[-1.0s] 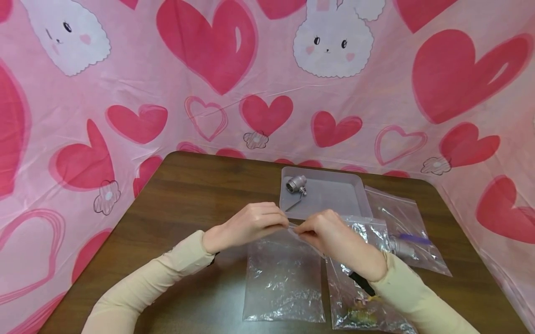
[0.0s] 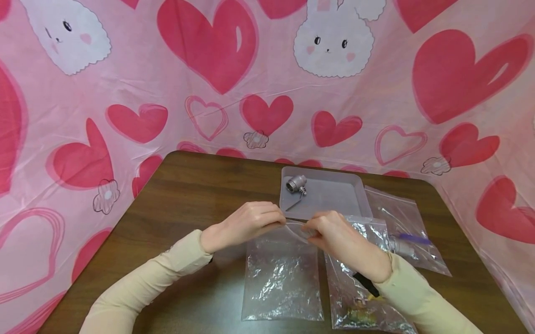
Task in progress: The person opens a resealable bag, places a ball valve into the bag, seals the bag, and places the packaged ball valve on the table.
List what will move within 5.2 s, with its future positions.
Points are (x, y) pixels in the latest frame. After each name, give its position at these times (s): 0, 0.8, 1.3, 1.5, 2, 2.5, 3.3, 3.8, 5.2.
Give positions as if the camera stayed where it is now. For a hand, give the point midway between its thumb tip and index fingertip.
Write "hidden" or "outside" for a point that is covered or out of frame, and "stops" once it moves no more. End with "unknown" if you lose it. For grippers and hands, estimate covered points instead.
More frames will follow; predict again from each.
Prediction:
clear resealable plastic bag: (283, 273) (284, 266) (281, 266) (282, 266) (281, 265) (282, 265) (286, 261) (286, 261) (282, 259)
left hand: (284, 227) (279, 222) (278, 225) (276, 223) (274, 224) (270, 220) (267, 227) (266, 229) (275, 222)
right hand: (307, 239) (311, 237) (309, 234) (310, 233) (313, 232) (315, 233) (319, 227) (320, 227) (309, 228)

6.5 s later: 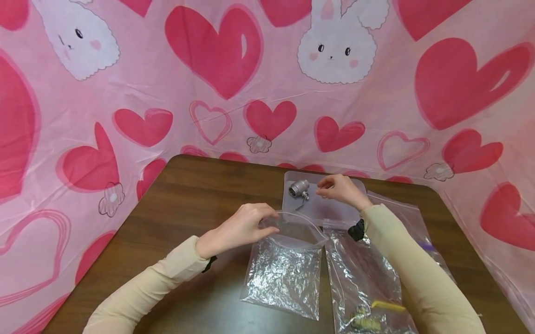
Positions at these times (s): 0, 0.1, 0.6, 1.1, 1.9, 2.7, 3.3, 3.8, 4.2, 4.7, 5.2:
steel ball valve with lever handle: (299, 189) (299, 189) (299, 189) (298, 189) (298, 188) (298, 187) (305, 176) (307, 169) (310, 164) (304, 183) (299, 203)
left hand: (279, 228) (279, 228) (280, 229) (278, 228) (278, 228) (278, 221) (279, 220) (279, 221) (280, 220) stops
right hand: (318, 190) (317, 190) (312, 193) (307, 197) (305, 196) (306, 194) (313, 184) (316, 177) (321, 173) (316, 191) (313, 207)

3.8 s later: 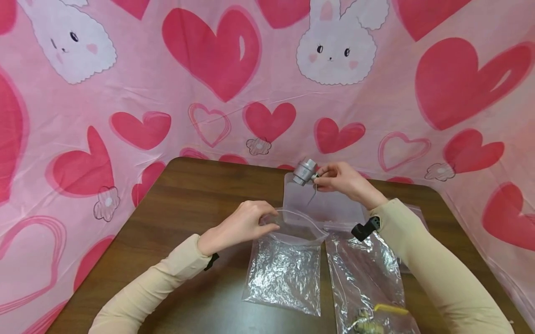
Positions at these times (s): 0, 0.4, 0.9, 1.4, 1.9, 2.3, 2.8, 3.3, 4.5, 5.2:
steel ball valve with lever handle: (306, 173) (309, 168) (302, 188) (297, 208) (293, 221) (292, 227) (290, 231) (284, 234) (279, 252) (280, 253)
right hand: (316, 180) (321, 176) (316, 194) (313, 211) (309, 221) (307, 227) (303, 230) (298, 236) (300, 239) (327, 241)

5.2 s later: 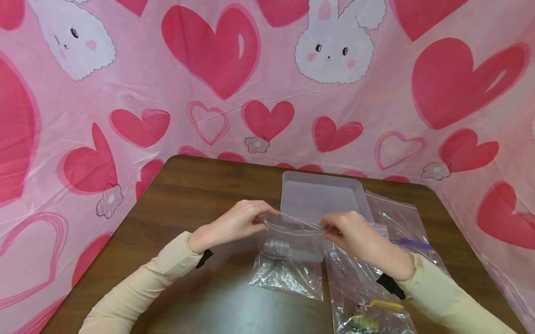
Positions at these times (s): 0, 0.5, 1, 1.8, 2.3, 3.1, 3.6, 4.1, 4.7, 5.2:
clear resealable plastic bag: (290, 253) (291, 250) (294, 245) (300, 233) stops
left hand: (274, 225) (265, 218) (263, 217) (264, 207) (264, 201) (276, 203) (282, 202) (286, 202) (294, 207) (298, 210)
right hand: (325, 237) (328, 232) (332, 229) (344, 219) (343, 212) (340, 212) (336, 215) (330, 214) (320, 214) (314, 215)

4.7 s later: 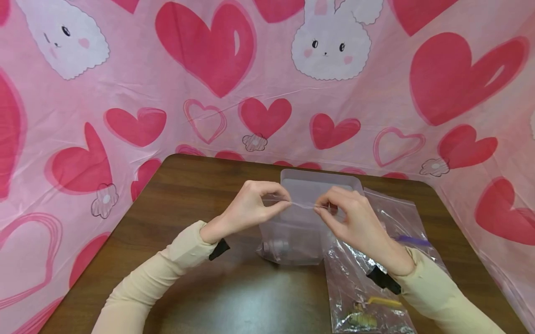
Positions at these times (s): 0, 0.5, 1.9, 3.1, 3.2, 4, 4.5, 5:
left hand: (291, 206) (295, 209) (287, 207) (274, 197) (274, 197) (274, 196) (271, 194) (262, 191)
right hand: (317, 213) (310, 214) (324, 211) (351, 213) (353, 213) (334, 233) (318, 256) (313, 255)

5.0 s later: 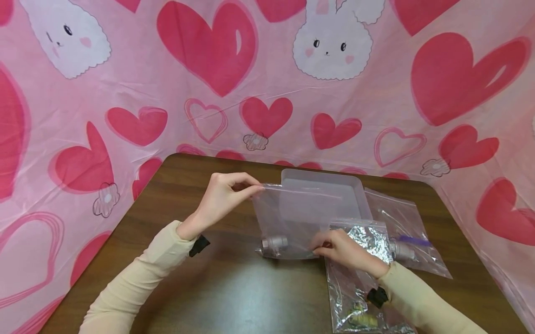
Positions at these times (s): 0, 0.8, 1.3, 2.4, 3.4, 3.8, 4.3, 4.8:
clear resealable plastic bag: (295, 222) (276, 224) (269, 218) (259, 214) (251, 213) stops
steel ball valve with lever handle: (275, 244) (260, 262) (260, 258) (254, 248) (244, 237) (240, 237) (239, 234) (240, 231)
left hand: (263, 191) (244, 185) (237, 178) (224, 183) (221, 180) (225, 179) (229, 178) (231, 175)
right hand: (314, 255) (299, 263) (295, 250) (284, 244) (281, 242) (278, 254) (276, 257) (281, 257)

